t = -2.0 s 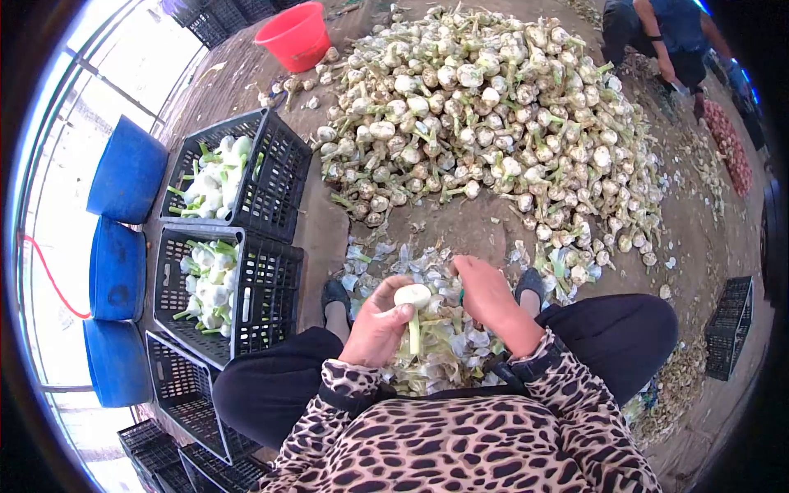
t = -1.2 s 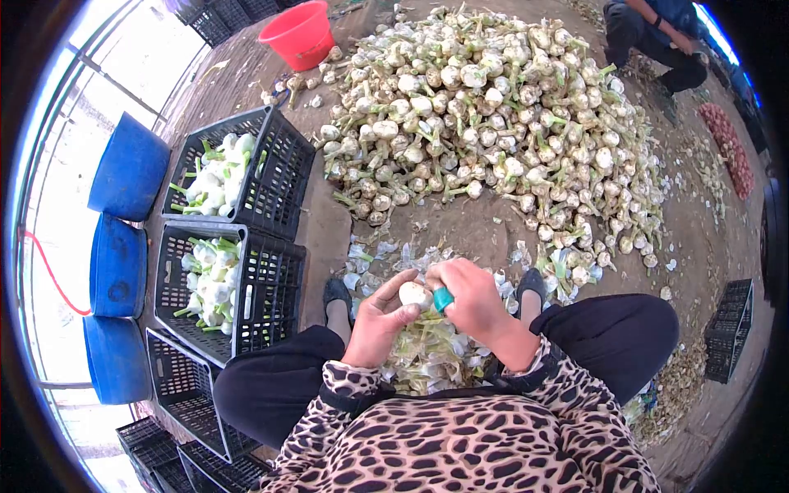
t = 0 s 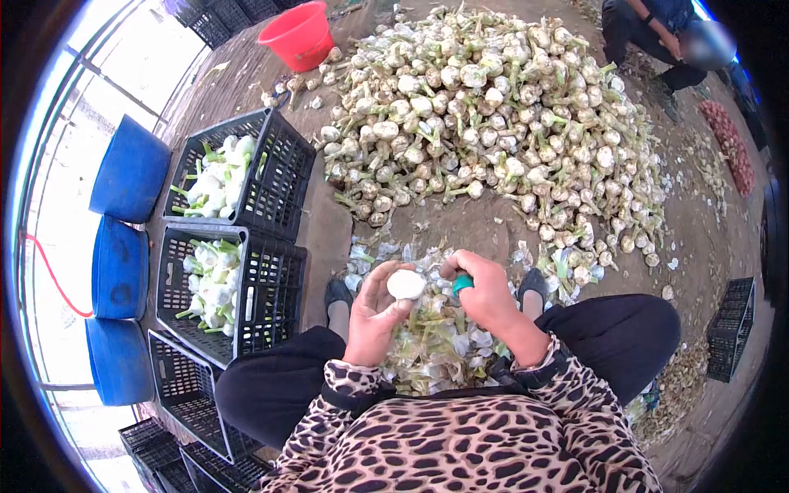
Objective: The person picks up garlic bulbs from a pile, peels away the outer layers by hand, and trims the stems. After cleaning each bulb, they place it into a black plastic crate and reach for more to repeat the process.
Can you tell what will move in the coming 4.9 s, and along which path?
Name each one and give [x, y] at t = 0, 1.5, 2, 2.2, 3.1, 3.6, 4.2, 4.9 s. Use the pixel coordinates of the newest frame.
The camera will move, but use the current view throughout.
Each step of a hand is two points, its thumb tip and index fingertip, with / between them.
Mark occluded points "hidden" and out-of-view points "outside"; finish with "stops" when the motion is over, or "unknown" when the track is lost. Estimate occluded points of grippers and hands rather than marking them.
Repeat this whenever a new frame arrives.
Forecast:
garlic bulb with stem: hidden [396, 255] [416, 296] [418, 294] [421, 288] [403, 282] [419, 299] [398, 302]
left hand: [412, 302]/[398, 264] [387, 269]/[389, 256] [417, 313]/[407, 279] [421, 316]/[401, 278] [408, 284]/[424, 269] [389, 282]/[400, 268] [412, 292]/[427, 289] [410, 320]/[389, 280]
right hand: [459, 285]/[449, 268] [409, 249]/[400, 238] [425, 284]/[421, 291] [426, 287]/[422, 290] [459, 281]/[453, 274] [435, 287]/[429, 273] [456, 281]/[447, 264] [413, 298]/[411, 284]

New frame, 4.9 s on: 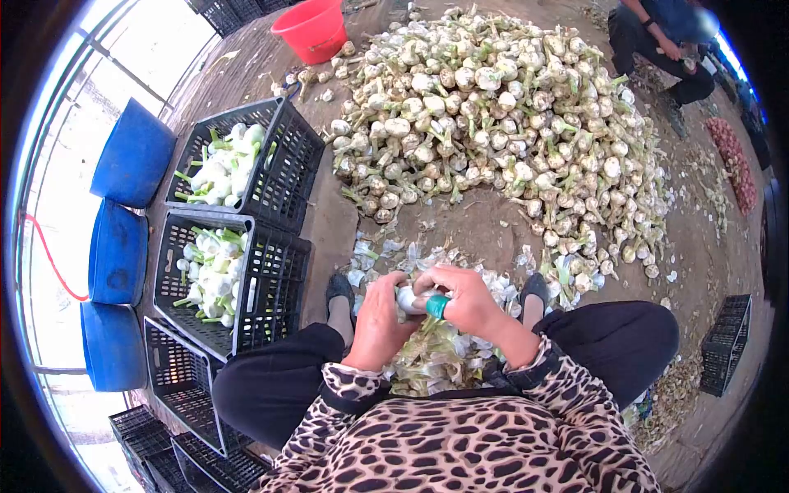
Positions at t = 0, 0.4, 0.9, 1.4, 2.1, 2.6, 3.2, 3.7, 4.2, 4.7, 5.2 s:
garlic bulb with stem: [408, 299] [250, 272] hidden hidden hidden hidden hidden hidden hidden hidden hidden
garlic bulb with stem: hidden hidden hidden [408, 302] [428, 285] [428, 292] [427, 294] [425, 296] [404, 285] [411, 291] [440, 313]
left hand: [418, 318]/[400, 276] [241, 291]/[267, 268] [385, 260]/[388, 253] [392, 267]/[397, 255] [446, 313]/[426, 267] [446, 313]/[437, 279] [410, 277]/[440, 277] [421, 295]/[439, 273] [392, 286]/[407, 270] [403, 286]/[419, 278] [448, 328]/[439, 289]
right hand: [424, 296]/[423, 282] [443, 306]/[437, 301] [502, 196]/[499, 189] [432, 273]/[429, 276] [455, 290]/[446, 283] [457, 285]/[454, 290] [458, 298]/[453, 292] [481, 283]/[473, 262] [457, 319]/[455, 299] [452, 308]/[441, 294] [481, 274]/[481, 264]

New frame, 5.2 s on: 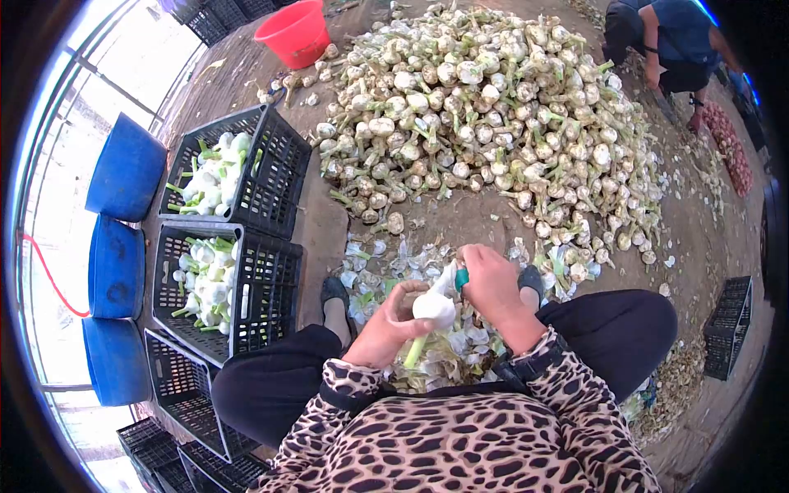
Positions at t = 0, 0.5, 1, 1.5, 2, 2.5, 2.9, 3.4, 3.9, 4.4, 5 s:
garlic bulb with stem: [433, 311] [425, 307] [239, 289] [227, 329] [227, 329] [227, 329] hidden hidden hidden hidden hidden
garlic bulb with stem: [394, 222] [394, 222] [394, 222] [388, 240] [380, 265] [426, 287] [432, 281] [421, 279] [421, 285] [422, 288] [387, 287]
left hand: [434, 326]/[425, 287] [425, 330]/[405, 279] [228, 304]/[246, 280] [335, 272]/[342, 267] [373, 276]/[380, 260] [433, 313]/[411, 278] [435, 304]/[420, 274] [438, 303]/[403, 263] [389, 267]/[425, 268] [402, 291]/[427, 263] [370, 280]/[389, 267]
right hand: [467, 269]/[467, 259] [481, 279]/[484, 278] [427, 281]/[427, 276] [393, 224]/[384, 212] [391, 279]/[390, 249] [444, 279]/[439, 283] [445, 271]/[437, 278] [444, 275]/[438, 270] [453, 285]/[443, 276] [483, 268]/[467, 261] [431, 303]/[424, 284]

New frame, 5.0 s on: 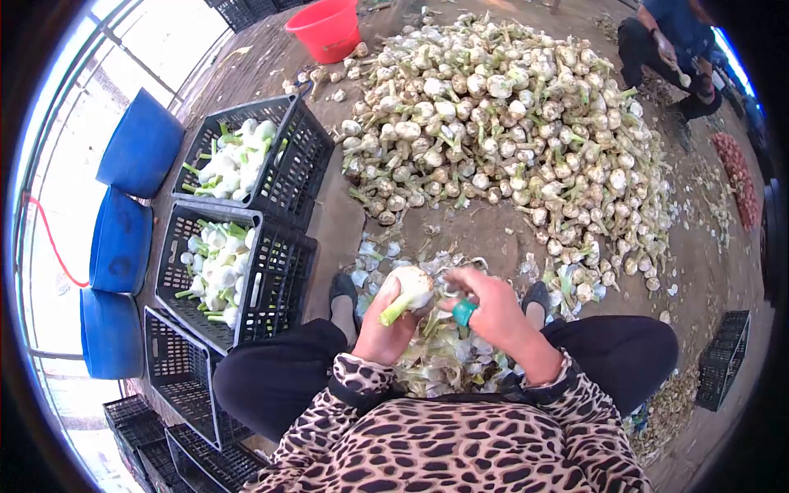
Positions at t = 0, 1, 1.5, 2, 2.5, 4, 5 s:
garlic bulb with stem: [409, 288] [427, 290] [432, 290] [431, 289] [434, 296] [426, 286] [434, 295]
left hand: [393, 280]/[412, 270] [407, 280]/[431, 277] [416, 283]/[436, 277] [414, 284]/[432, 274] [420, 287]/[433, 283] [401, 276]/[434, 281] [444, 322]/[416, 262]
right hand: [451, 308]/[446, 289] [451, 305]/[441, 285] [458, 299]/[457, 290] [454, 292]/[457, 275] [463, 300]/[460, 290] [459, 292]/[455, 285] [494, 279]/[487, 256]

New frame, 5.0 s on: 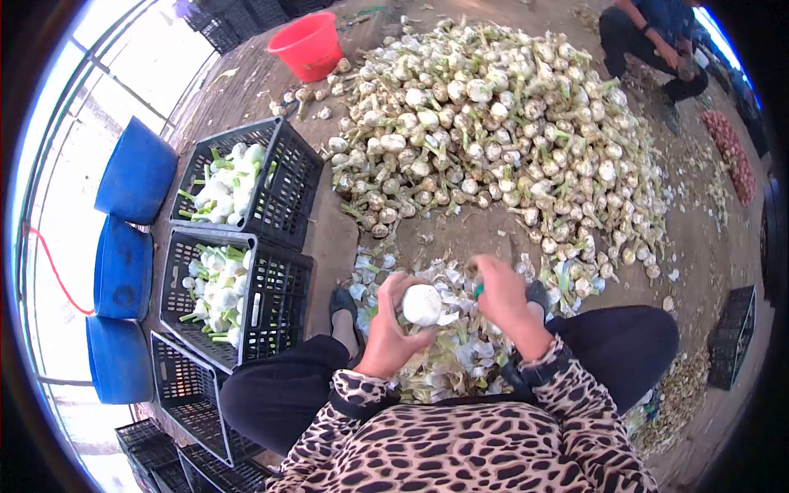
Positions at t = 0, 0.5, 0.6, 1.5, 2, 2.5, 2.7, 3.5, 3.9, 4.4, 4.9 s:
garlic bulb with stem: [422, 304] [410, 303] [405, 279] hidden hidden hidden hidden hidden hidden hidden hidden
garlic bulb with stem: hidden hidden hidden hidden hidden hidden hidden [431, 298] [447, 339] [440, 333] [426, 327]
left hand: [435, 330]/[403, 274] [379, 314]/[355, 280] [347, 310]/[323, 291] [367, 292]/[361, 284] [382, 293]/[379, 283] [373, 291]/[373, 284] [368, 290]/[369, 285] [424, 316]/[426, 277] [456, 359]/[431, 320] [466, 358]/[427, 306] [399, 310]/[433, 300]
right hand: [484, 284]/[475, 262] [424, 289]/[417, 287] [403, 270]/[396, 272] [388, 163]/[389, 136] [415, 162]/[415, 158] [392, 141]/[376, 129] [395, 151]/[383, 143] [445, 299]/[438, 273] [465, 325]/[457, 328] [467, 319]/[461, 316] [445, 334]/[438, 311]

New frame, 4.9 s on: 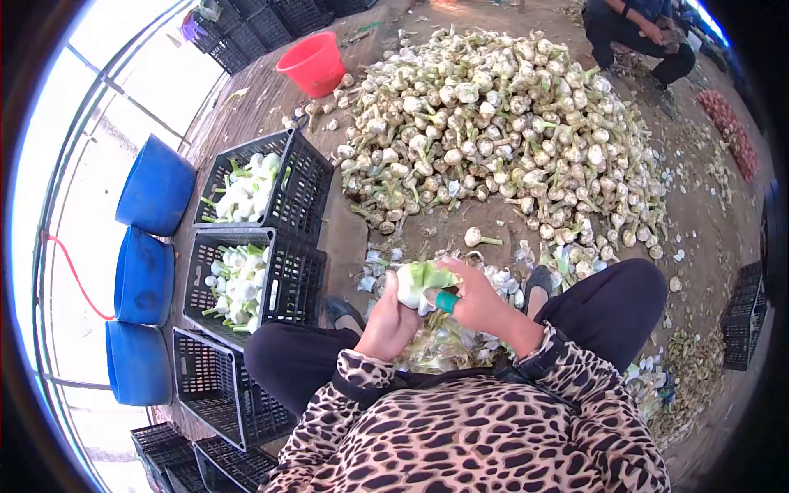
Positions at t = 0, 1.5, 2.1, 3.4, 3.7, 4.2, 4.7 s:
garlic bulb with stem: [415, 285] [415, 297] [410, 298] [399, 286] [286, 196] hidden hidden
garlic bulb with stem: [473, 237] [473, 237] [473, 237] [473, 237] [473, 237] [473, 237] [414, 243]
left hand: [391, 270]/[422, 263] [404, 291]/[416, 280] [420, 303]/[414, 282] [388, 299]/[359, 264] [358, 294]/[331, 272] [377, 277]/[364, 261] [394, 264]/[385, 261]
right hand: [431, 288]/[425, 270] [471, 265]/[470, 254] [445, 295]/[442, 287] [410, 262]/[402, 273] [305, 172]/[297, 185] [474, 217]/[477, 218] [421, 254]/[416, 230]

